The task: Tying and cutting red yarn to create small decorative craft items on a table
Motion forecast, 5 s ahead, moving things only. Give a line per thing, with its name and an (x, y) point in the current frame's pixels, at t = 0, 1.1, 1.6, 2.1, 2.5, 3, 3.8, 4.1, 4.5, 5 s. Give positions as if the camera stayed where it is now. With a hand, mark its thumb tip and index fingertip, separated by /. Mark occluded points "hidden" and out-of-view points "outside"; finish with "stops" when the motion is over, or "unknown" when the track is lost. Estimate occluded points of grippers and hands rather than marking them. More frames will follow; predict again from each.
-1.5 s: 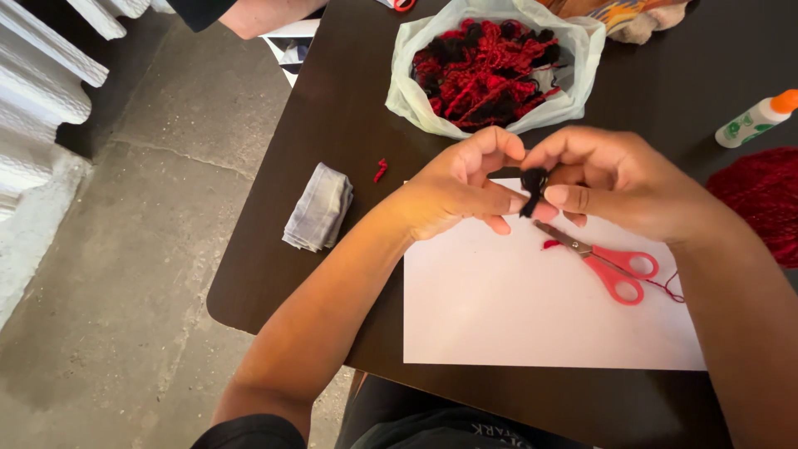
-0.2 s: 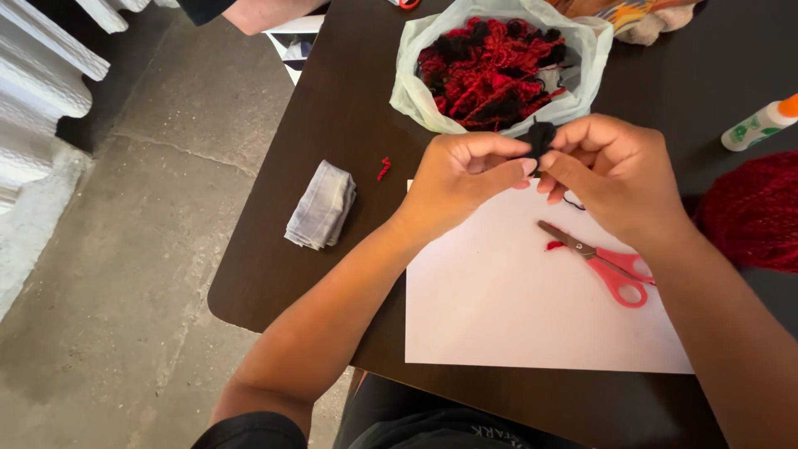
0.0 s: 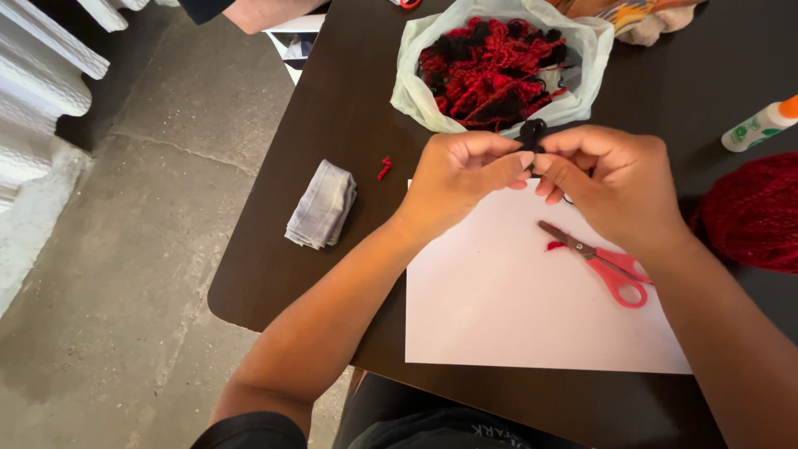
small black yarn bundle: (532, 136) (539, 139) (505, 107) (515, 117) (504, 108) (524, 130) (537, 167) (556, 186) (516, 155) (484, 206)
left hand: (528, 160)/(529, 160) (513, 149)/(520, 145) (484, 117)/(497, 120) (496, 130)/(504, 127) (481, 118)/(492, 121) (507, 143)/(508, 143) (511, 165)/(515, 170) (528, 176)/(527, 188) (503, 144)/(504, 159) (482, 195)/(478, 181)
right hand: (537, 161)/(540, 155) (537, 171)/(535, 179) (548, 166)/(539, 169) (582, 153)/(586, 160) (547, 163)/(555, 175) (576, 141)/(591, 155) (561, 145)/(548, 159) (551, 150)/(551, 157) (544, 164)/(525, 172) (500, 216)/(492, 219)

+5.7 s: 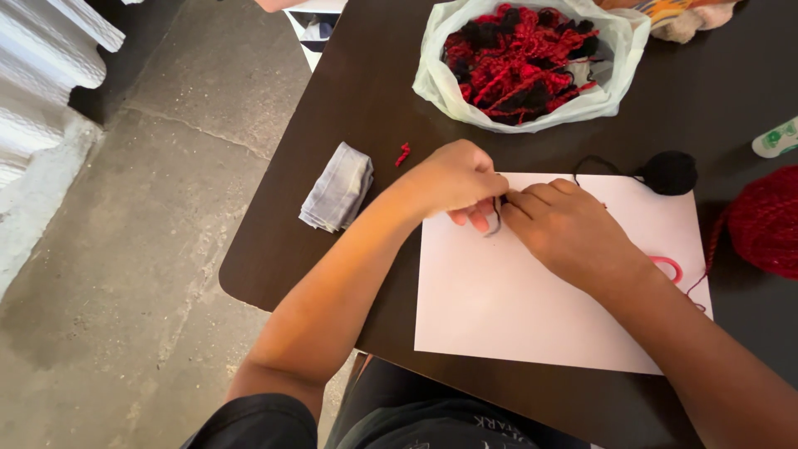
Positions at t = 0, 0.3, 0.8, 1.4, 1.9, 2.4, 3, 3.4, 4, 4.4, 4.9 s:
small black yarn bundle: (501, 201) (502, 196) (518, 200) (538, 193) (551, 182) (559, 168) (562, 153) (553, 134) stops
left hand: (505, 189)/(495, 204) (503, 199)/(495, 204) (511, 187)/(513, 187) (533, 190)/(536, 189) (545, 170)/(545, 172) (553, 162)/(552, 165) (552, 155)/(560, 147) (550, 151)/(557, 137) (553, 158)/(561, 146) (549, 155)/(558, 147) (562, 162)/(567, 161)
right hand: (520, 218)/(511, 213) (521, 219)/(509, 210) (539, 189)/(526, 195) (546, 168)/(549, 171) (563, 148)/(560, 159) (566, 160)/(588, 132) (565, 172)/(570, 152) (572, 147)/(569, 130) (573, 150)/(571, 148) (629, 172)/(589, 108) (584, 164)/(579, 170)

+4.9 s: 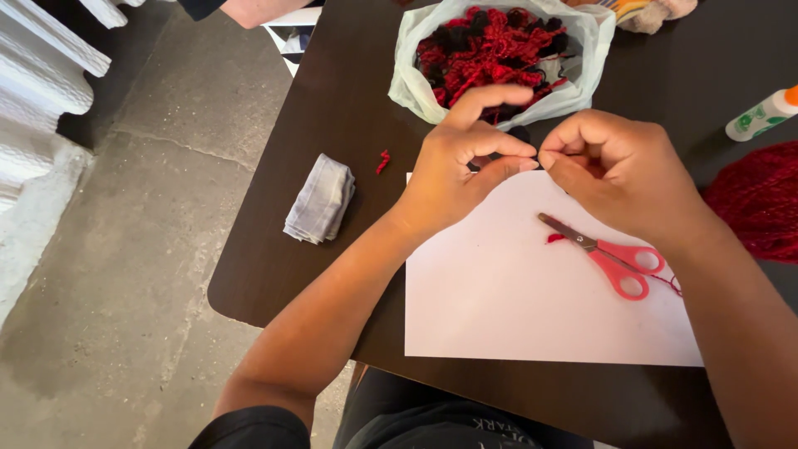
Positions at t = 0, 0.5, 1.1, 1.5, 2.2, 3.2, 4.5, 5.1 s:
small black yarn bundle: (520, 138) (533, 148) (519, 160) (528, 163) (528, 165) (510, 129) hidden hidden
left hand: (530, 160)/(534, 160) (511, 139)/(505, 152) (505, 152)/(501, 164) (516, 153)/(511, 167) (526, 151)/(527, 162) (503, 140)/(503, 149) (482, 86)/(487, 66) (479, 93)/(502, 84)
right hand: (553, 161)/(549, 167) (576, 133)/(580, 150) (539, 164)/(538, 165) (555, 154)/(542, 162) (536, 161)/(545, 173) (543, 172)/(532, 180) (703, 124)/(685, 136) (756, 171)/(779, 115)

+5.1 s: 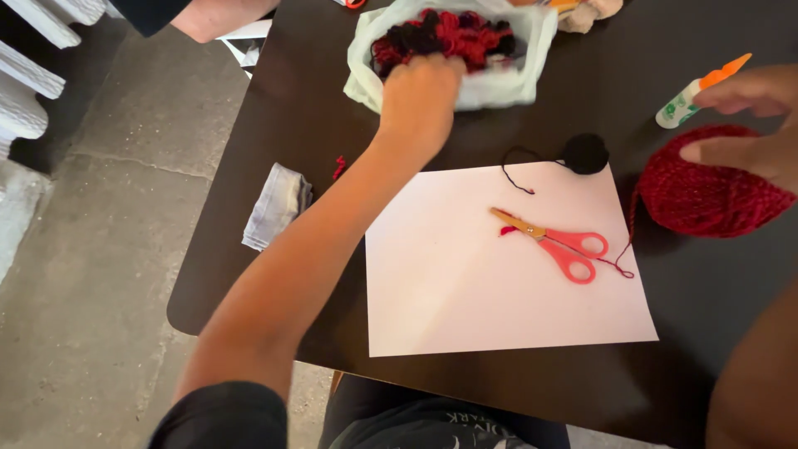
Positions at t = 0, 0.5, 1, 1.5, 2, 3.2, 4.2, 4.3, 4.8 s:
pink-handled scissors: (550, 239) (550, 239) (536, 237) (557, 216) (576, 196) (491, 257) stops
large red yarn ball: (714, 183) (714, 183) (714, 183) (714, 183) (714, 183) hidden (620, 153) stops
red yarn strand: (507, 231) (507, 231) (507, 231) (507, 231) (503, 177) (479, 178) (403, 129) (415, 165) (480, 140)
left hand: (427, 94)/(448, 84) (529, 205)/(526, 191) (481, 177)/(479, 180) (503, 211)/(512, 189) (488, 178)/(473, 188) (453, 173)/(447, 174) (379, 110)/(376, 129) (398, 118)/(392, 138) (454, 126)/(459, 153)
right hand: (681, 152)/(697, 99) (688, 152)/(699, 102) (549, 239)/(559, 231) (574, 219)/(578, 219) (582, 204)/(592, 196) unknown

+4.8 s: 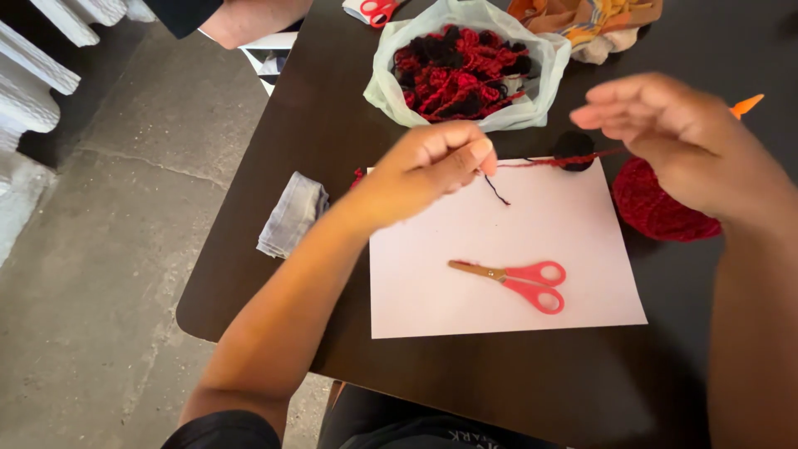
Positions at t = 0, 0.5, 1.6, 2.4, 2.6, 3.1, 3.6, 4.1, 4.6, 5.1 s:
red yarn strand: (511, 165) (493, 176) (497, 195) (514, 193) (495, 153) (519, 192) (481, 128) (499, 171) (508, 180) (466, 127)
left hand: (485, 150)/(487, 175) (491, 187)/(510, 167) (498, 216)/(533, 184) (509, 211)/(550, 178) (503, 186)/(530, 130) (494, 210)/(546, 183) (477, 152)/(498, 98) (484, 200)/(534, 154) (486, 182)/(504, 198) (461, 126)/(498, 94)
right hand: (637, 132)/(592, 101) (583, 123)/(572, 136) (532, 141)/(525, 152) (550, 134)/(538, 144) (511, 177)/(506, 180) (552, 142)/(548, 152) (516, 203)/(515, 205) (545, 171)/(523, 176) (555, 156)/(544, 158) (516, 185)/(519, 192)

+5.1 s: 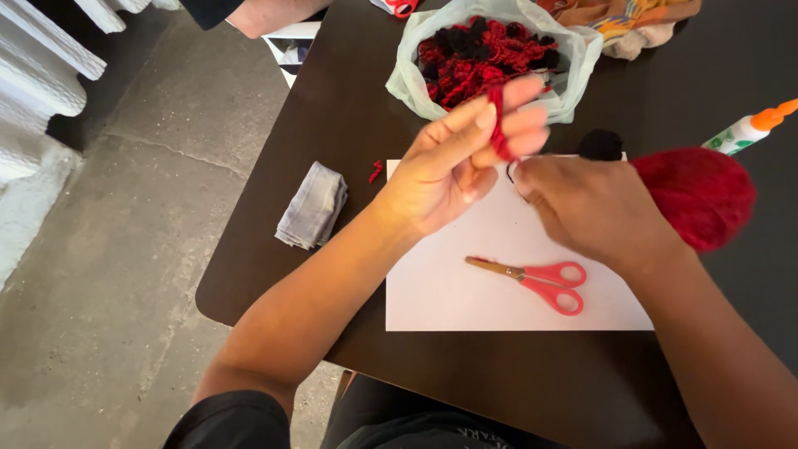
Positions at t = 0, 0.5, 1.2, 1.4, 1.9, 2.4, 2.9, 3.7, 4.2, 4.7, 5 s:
large red yarn ball: (696, 197) (696, 197) (559, 150) (564, 167) (657, 200) (718, 218) stops
red yarn strand: (497, 122) (536, 185) (526, 171) (492, 139) (441, 110) (453, 97) (520, 149) (492, 146) (515, 171) (466, 111) (483, 138)
left hand: (489, 122)/(528, 89) (528, 175)/(566, 197) (518, 161)/(521, 204) (477, 129)/(457, 161) (419, 62)/(419, 119) (443, 77)/(486, 78) (515, 144)/(533, 165) (500, 125)/(491, 159) (535, 160)/(541, 179) (451, 91)/(456, 116) (479, 119)/(472, 153)
right hand: (540, 184)/(542, 191) (594, 134)/(578, 142) (547, 176)/(548, 139) (537, 231)/(553, 140) (647, 225)/(652, 127) (568, 199)/(580, 114) (569, 143)/(564, 160) (561, 291)/(568, 280) (565, 250)/(567, 248) (561, 295)/(571, 285) (569, 302)/(575, 301)

